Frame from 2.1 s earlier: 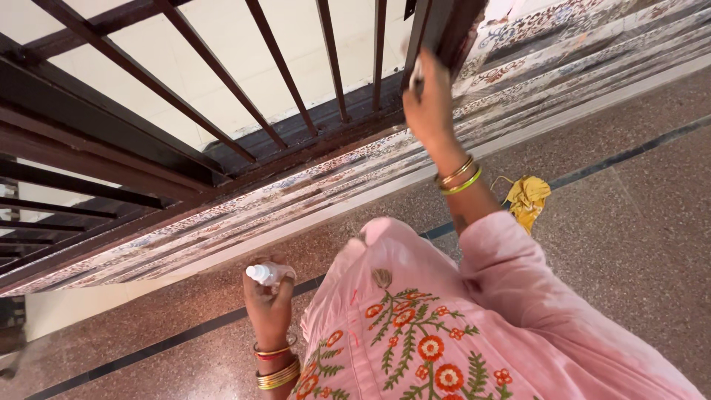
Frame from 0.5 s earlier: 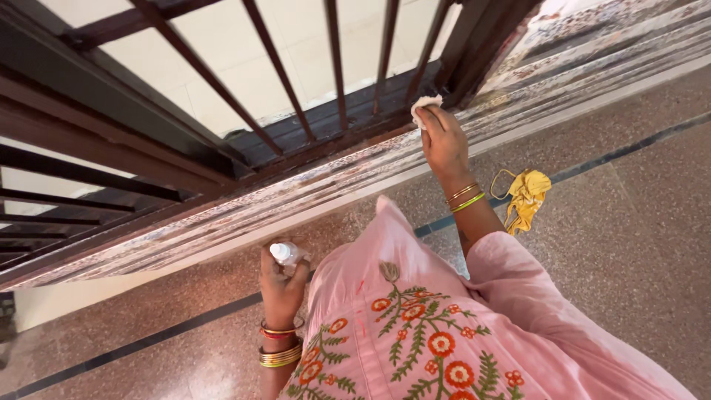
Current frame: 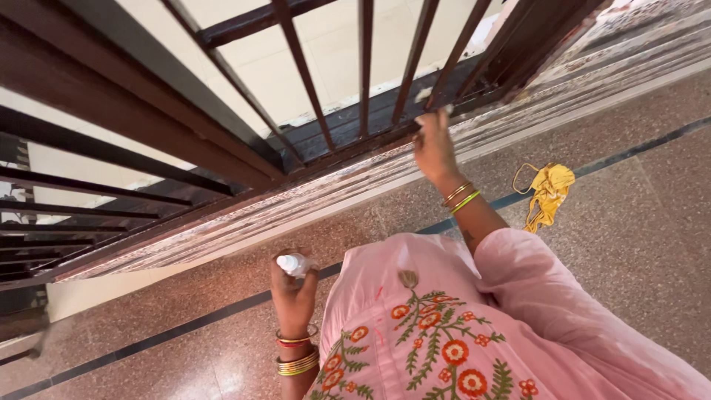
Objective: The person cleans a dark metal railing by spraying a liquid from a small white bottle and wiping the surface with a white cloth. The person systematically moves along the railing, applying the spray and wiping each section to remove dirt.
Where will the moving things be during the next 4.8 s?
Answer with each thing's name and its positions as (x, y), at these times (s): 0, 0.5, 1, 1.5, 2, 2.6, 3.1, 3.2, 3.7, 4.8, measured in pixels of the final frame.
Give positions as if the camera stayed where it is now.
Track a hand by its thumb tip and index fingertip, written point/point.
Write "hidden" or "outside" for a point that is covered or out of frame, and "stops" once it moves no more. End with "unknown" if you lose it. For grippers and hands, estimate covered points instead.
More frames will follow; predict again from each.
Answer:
small white spray bottle: (294, 264) (289, 265) (321, 246) (375, 241) (368, 249) (348, 243) (354, 243) (355, 243) (352, 250) (353, 252)
white wiping cloth: (431, 102) (331, 162) (480, 116) (476, 88) (453, 101) outside (518, 21) (517, 24) (476, 102) (428, 109)
left hand: (313, 268)/(298, 253) (305, 269)/(295, 254) (333, 255)/(324, 235) (388, 248)/(380, 227) (382, 254)/(370, 235) (364, 250)/(355, 230) (367, 252)/(358, 233) (368, 252)/(359, 234) (366, 255)/(356, 237) (367, 257)/(355, 240)
right hand: (418, 138)/(420, 110) (343, 186)/(324, 165) (472, 135)/(488, 110) (478, 105)/(470, 84) (455, 103)/(451, 92) outside (558, 13)/outside (536, 27)/(529, 13) (467, 123)/(470, 105) (427, 123)/(427, 107)

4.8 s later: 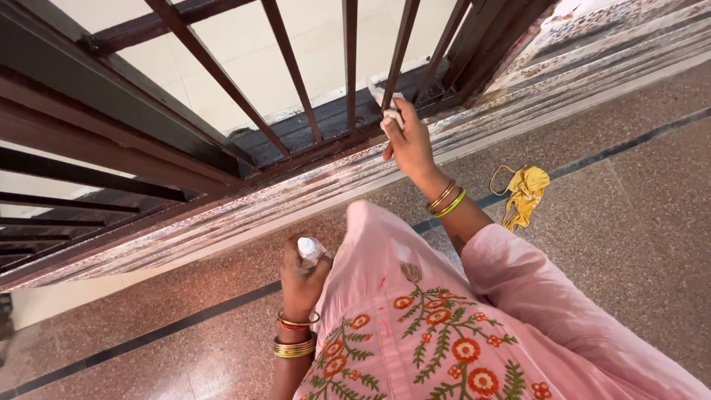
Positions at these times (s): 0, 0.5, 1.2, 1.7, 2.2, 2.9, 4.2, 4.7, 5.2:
small white spray bottle: (310, 249) (315, 197) (318, 82) (323, 71) (347, 44) (353, 39) (334, 70) (335, 81) (336, 83)
white wiping cloth: (388, 106) (451, 9) (413, 26) (392, 95) outside outside outside outside outside
left hand: (324, 254)/(312, 237) (331, 203)/(320, 176) (338, 102)/(319, 66) (338, 85)/(317, 52) (358, 50)/(337, 23) (367, 42)/(342, 19) (349, 70)/(321, 52) (347, 77)/(320, 63) (351, 74)/(322, 61)
right hand: (386, 120)/(388, 104) outside (416, 58)/(409, 49) (388, 115)/(386, 98) outside outside outside outside outside

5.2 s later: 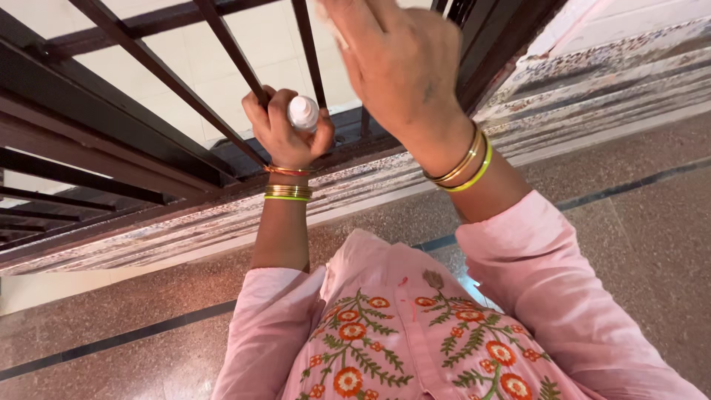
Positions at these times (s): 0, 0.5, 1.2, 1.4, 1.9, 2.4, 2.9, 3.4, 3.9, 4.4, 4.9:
small white spray bottle: (303, 113) (306, 114) (303, 118) (301, 117) (300, 117) (300, 117) (299, 118) (301, 121) (299, 125) stops
white wiping cloth: (328, 18) (340, 61) (349, 122) (347, 128) (344, 129) (346, 130) (359, 150) (403, 134) (378, 131) (361, 155) (462, 117)
left hand: (320, 105)/(289, 91) (321, 108)/(292, 92) (321, 112)/(289, 99) (318, 110)/(285, 95) (315, 109)/(285, 98) (313, 110)/(283, 99) (313, 112)/(285, 103) (315, 113)/(284, 105) (312, 115)/(279, 106) stops
right hand: (336, 23)/outside (348, 71)/(336, 43) (356, 150)/(344, 128) (358, 156)/(342, 136) (353, 156)/(334, 130) (344, 152)/(335, 134) (367, 169)/(356, 156) (399, 145)/(406, 131) (350, 179)/(372, 137) (360, 164)/(350, 151) (456, 137)/(456, 119)

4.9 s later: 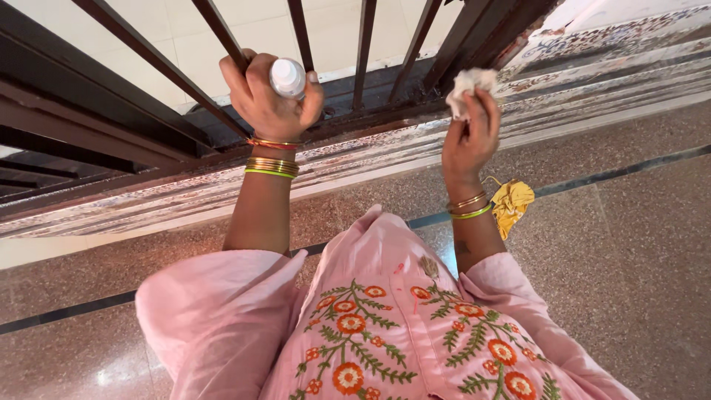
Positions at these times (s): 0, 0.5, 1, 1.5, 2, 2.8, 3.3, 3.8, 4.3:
small white spray bottle: (288, 79) (286, 82) (287, 81) (285, 76) (288, 74) (282, 85) (312, 81) (477, 44) (540, 43)
white wiping cloth: (471, 91) (442, 94) (426, 79) (439, 99) (451, 106) (429, 107) (415, 108) (462, 97) hidden
left hand: (305, 69)/(270, 55) (305, 74)/(269, 61) (305, 74)/(266, 58) (302, 70)/(266, 55) (306, 68)/(269, 52) (299, 75)/(260, 63) (328, 71)/(291, 58) (471, 64)/(455, 29) (519, 74)/(523, 24)
right hand: (461, 113)/(464, 93) (421, 131)/(438, 90) (421, 115)/(427, 68) (430, 114)/(437, 89) (447, 120)/(456, 101) (299, 162)/(301, 161) (404, 125)/(421, 100) (467, 105)/(471, 89) (433, 85)/(447, 52)

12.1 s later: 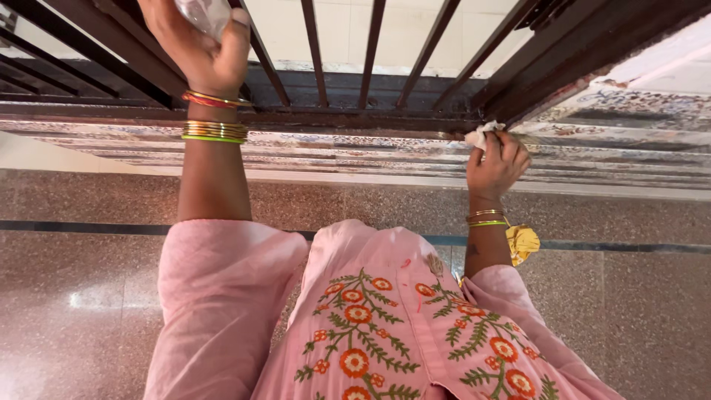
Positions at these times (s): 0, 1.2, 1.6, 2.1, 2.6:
small white spray bottle: hidden (213, 45) (205, 44) (209, 42) (208, 32)
white wiping cloth: (483, 134) hidden (192, 135) (265, 137) (454, 142)
right hand: (479, 143)/(486, 134) (258, 158)/(258, 150) (197, 135)/(197, 142) (268, 145)/(273, 144) (453, 152)/(458, 126)

